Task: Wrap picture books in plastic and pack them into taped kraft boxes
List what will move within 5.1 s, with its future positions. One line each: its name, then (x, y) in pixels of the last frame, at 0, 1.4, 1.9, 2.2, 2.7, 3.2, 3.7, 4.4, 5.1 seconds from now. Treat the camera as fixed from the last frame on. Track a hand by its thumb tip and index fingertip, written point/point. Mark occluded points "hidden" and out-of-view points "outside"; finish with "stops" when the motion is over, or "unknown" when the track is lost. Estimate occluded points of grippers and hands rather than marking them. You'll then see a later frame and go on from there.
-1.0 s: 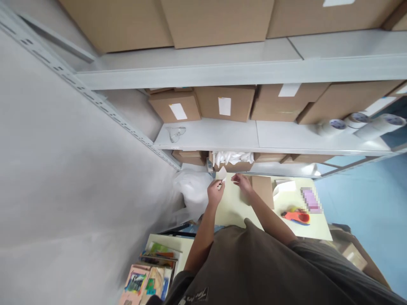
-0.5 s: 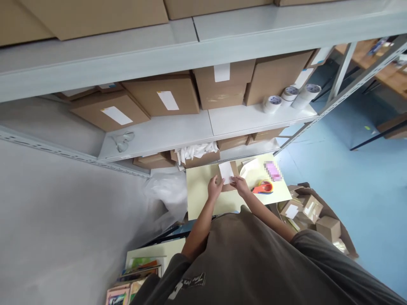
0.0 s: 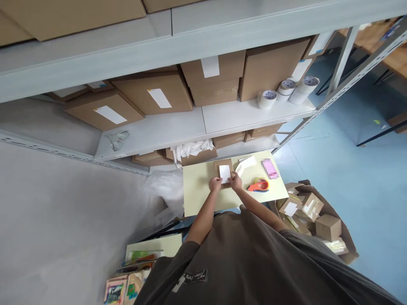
white shipping label: (225, 174) (202, 172) hidden hidden hidden hidden hidden hidden hidden
small taped kraft box: (224, 173) (214, 172) (219, 167) (248, 161) (300, 191) (311, 194) stops
left hand: (221, 179)/(222, 181) (211, 184)/(205, 175) (214, 178)/(207, 167) (253, 180)/(246, 162) (335, 206)/(326, 191) (345, 189)/(335, 176) (299, 177)/(293, 167) (227, 180)/(223, 171) (249, 200)/(245, 193)
right hand: (229, 179)/(230, 174) (215, 182)/(216, 178) (219, 176)/(221, 170) (260, 179)/(263, 170) (344, 212)/(342, 207) (378, 215)/(376, 212) (329, 183)/(328, 176) (254, 180)/(256, 167) (263, 195)/(259, 184)

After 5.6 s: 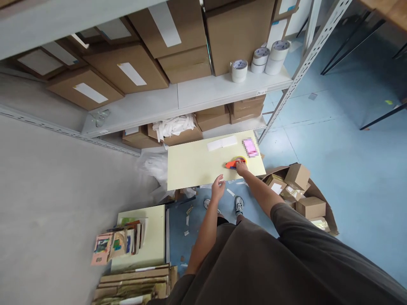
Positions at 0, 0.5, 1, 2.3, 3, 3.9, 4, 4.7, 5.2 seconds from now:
orange and blue tape dispenser: (235, 164) (224, 160) (200, 155) (210, 92) stops
small pink picture book: (102, 248) (102, 248) (102, 248) (102, 248) (102, 248) (102, 248) (102, 248) (104, 252) (101, 261)
left hand: (225, 180)/(223, 174) (205, 157)/(206, 152) (178, 149)/(183, 151) (176, 149)/(173, 143) (175, 173)/(171, 167) (108, 288)/(100, 287) (103, 299)/(96, 298) (109, 262)/(112, 264) (101, 274)/(107, 273)
right hand: (234, 168)/(235, 163) (224, 168)/(225, 159) (195, 165)/(198, 151) (206, 94)/(206, 87) (197, 150)/(193, 145) (119, 249)/(109, 245) (113, 257)/(104, 253) (124, 242)/(119, 243) (110, 251)/(104, 249)

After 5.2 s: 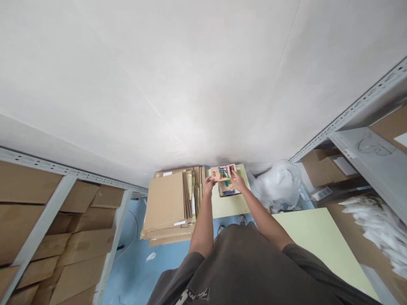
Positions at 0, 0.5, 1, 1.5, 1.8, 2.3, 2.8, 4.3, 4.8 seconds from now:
small pink picture book: (223, 173) (230, 180) (274, 207) (376, 287) outside outside outside (334, 258) (326, 246)
left hand: (216, 176)/(213, 176) (220, 183)/(221, 180) (262, 206)/(260, 195) (371, 295)/(361, 267) outside/(399, 299) outside (402, 287)/outside (326, 249)/(323, 236) (316, 249)/(318, 244)
right hand: (229, 178)/(229, 170) (239, 188)/(241, 182) (282, 224)/(286, 215) outside outside outside outside unknown

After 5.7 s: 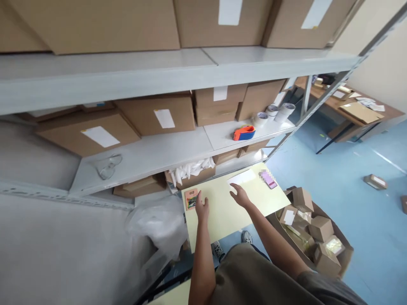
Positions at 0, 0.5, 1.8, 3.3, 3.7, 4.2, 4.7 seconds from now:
orange and blue tape dispenser: (244, 133) (244, 133) (259, 185) (268, 197) stops
left hand: (207, 197)/(201, 189) (238, 172)/(234, 163) (233, 192)/(231, 186) (233, 242)/(221, 236) (210, 268)/(195, 269) outside (154, 283)/(148, 281)
right hand: (230, 192)/(228, 185) (252, 157)/(248, 148) (263, 191)/(261, 190) (250, 207)/(241, 198) (233, 217)/(224, 208) (188, 251)/(180, 241) (175, 247)/(169, 242)

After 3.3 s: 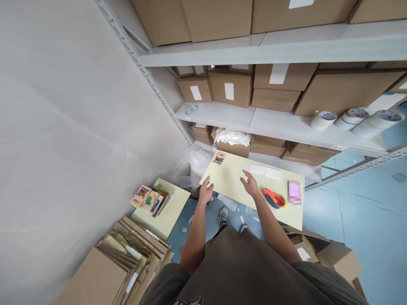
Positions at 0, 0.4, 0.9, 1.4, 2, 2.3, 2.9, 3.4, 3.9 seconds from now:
translucent plastic wrapping sheet: hidden hidden (185, 181) (185, 181) (186, 177) (190, 181) (184, 169) (196, 160) (215, 172)
left hand: (213, 183)/(211, 176) (195, 183)/(190, 177) (163, 176)/(161, 174) (176, 175)/(175, 173) (181, 174)/(180, 172) (183, 177)/(181, 174) (178, 170)/(167, 163) (185, 162)/(187, 159) (206, 151)/(208, 150)
right hand: (241, 177)/(241, 170) (226, 175)/(226, 167) (193, 171)/(194, 165) (192, 172)/(192, 168) (194, 177)/(193, 178) (193, 178)/(192, 179) (186, 167)/(184, 168) (200, 164)/(195, 155) (226, 182)/(231, 183)

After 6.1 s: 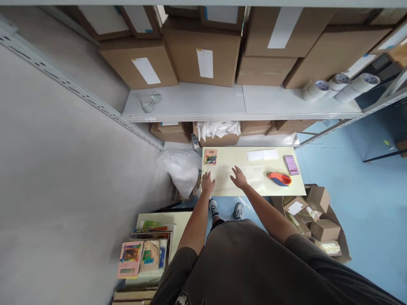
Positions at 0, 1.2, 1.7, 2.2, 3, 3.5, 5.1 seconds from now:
small pink picture book: (211, 157) (206, 163) (217, 177) (217, 177) (231, 176) (229, 174) (225, 172)
translucent plastic wrapping sheet: (237, 178) (237, 178) (238, 177) (237, 175) (244, 178) (242, 175) (229, 172)
left hand: (214, 180)/(210, 172) (201, 171)/(202, 168) (210, 185)/(207, 180) (213, 183)/(213, 184) (241, 195)/(240, 185) (233, 190)/(235, 183) (224, 180)/(223, 178)
right hand: (231, 176)/(231, 168) (211, 167)/(213, 164) (223, 182)/(225, 179) (219, 189)/(218, 181) (241, 178)/(241, 177) (233, 179)/(232, 176) (230, 176)/(230, 175)

